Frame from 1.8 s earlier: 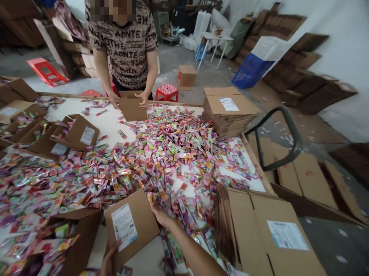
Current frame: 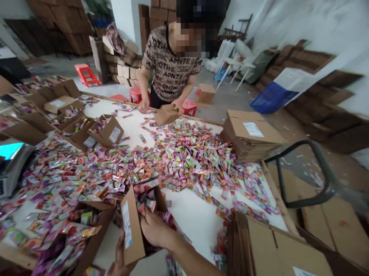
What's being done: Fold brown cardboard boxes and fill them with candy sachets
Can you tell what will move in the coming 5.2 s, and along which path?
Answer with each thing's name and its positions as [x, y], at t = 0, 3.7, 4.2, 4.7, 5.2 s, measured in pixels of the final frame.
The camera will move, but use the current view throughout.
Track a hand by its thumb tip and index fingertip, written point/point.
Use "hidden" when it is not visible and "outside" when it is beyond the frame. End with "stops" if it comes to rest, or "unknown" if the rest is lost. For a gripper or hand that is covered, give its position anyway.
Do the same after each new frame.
brown cardboard box with white label: [141, 222] [116, 229] [95, 241] [66, 257] outside
handful of colorful candy sachets: [150, 209] [109, 208] [87, 227] [76, 237] hidden
left hand: [128, 230]/[135, 229] [94, 243]/[110, 230] unknown
right hand: [141, 223]/[133, 215] [102, 199]/[107, 189] [74, 256]/[81, 224] [73, 251]/[86, 226] [102, 220]/[118, 200]

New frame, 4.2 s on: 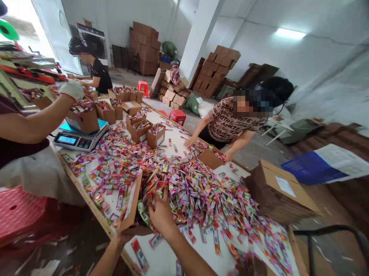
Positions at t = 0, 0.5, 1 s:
brown cardboard box with white label: [141, 208] [129, 206] [114, 204]
handful of colorful candy sachets: [157, 192] [134, 198] hidden
right hand: [148, 204]/[153, 188] [132, 205]/[139, 194] [163, 192]/[170, 186]

